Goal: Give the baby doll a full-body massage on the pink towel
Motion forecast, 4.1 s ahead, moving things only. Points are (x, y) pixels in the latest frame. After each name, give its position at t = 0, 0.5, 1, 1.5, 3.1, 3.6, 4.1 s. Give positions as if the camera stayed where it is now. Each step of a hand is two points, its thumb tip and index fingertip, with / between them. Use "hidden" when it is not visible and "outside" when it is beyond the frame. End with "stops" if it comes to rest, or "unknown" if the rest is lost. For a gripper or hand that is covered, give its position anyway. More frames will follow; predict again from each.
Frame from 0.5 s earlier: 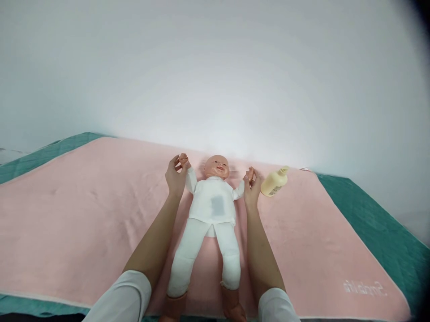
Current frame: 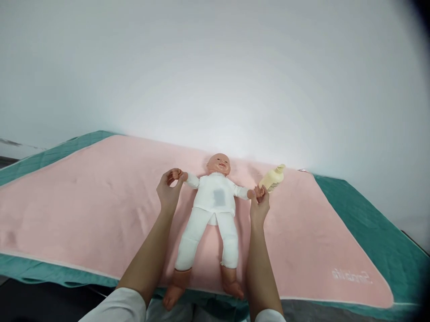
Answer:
left hand: (183, 176)/(176, 170) (176, 204)/(169, 199) (178, 209)/(169, 207) (171, 197)/(166, 190) (202, 165)/(200, 165) (202, 166)/(200, 167) (198, 158)/(194, 151)
right hand: (255, 191)/(263, 186) (250, 219)/(251, 213) (247, 222)/(248, 217) (258, 211)/(261, 204) (234, 171)/(236, 170) (234, 171)/(237, 169) (244, 168)/(246, 163)

